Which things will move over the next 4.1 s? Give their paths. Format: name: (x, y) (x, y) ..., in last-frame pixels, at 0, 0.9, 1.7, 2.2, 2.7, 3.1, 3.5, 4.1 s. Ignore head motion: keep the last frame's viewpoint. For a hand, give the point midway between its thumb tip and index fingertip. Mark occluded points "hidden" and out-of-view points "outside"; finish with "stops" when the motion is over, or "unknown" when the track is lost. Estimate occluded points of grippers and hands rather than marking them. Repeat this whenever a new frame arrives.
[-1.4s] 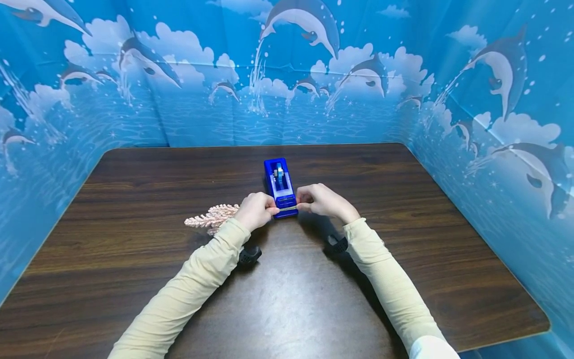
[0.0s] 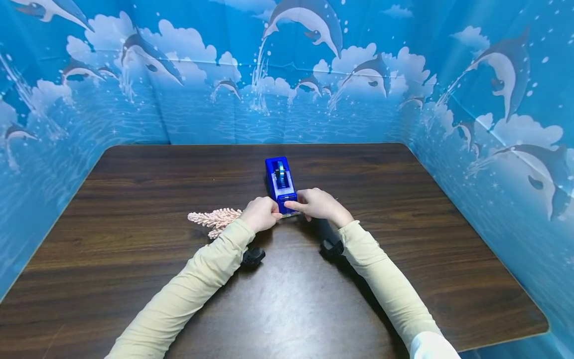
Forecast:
bunch of pale pink artificial flowers: (223, 218) (223, 219) (220, 228) (221, 217) (211, 205) (212, 201) stops
left hand: (271, 217) (275, 221) (278, 221) (280, 213) (273, 201) (275, 196) (266, 199) (272, 198)
right hand: (285, 207) (288, 211) (292, 211) (298, 205) (298, 197) (290, 195) (285, 195) (285, 196)

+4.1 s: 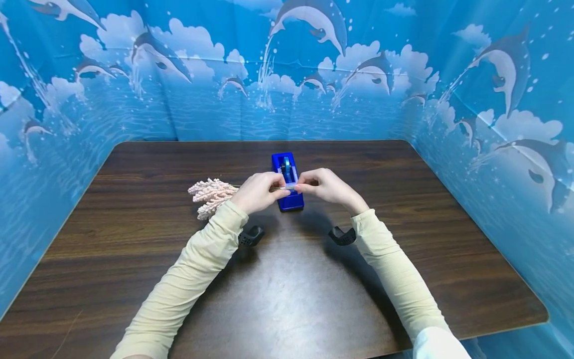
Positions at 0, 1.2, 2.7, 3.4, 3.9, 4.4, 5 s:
bunch of pale pink artificial flowers: (219, 194) (217, 192) (216, 199) (212, 207) (203, 209) (205, 183) hidden
left hand: (279, 192) (275, 187) (277, 188) (272, 205) (272, 197) (261, 194) unknown
right hand: (292, 190) (286, 190) (288, 191) (286, 194) (285, 195) (280, 196) unknown

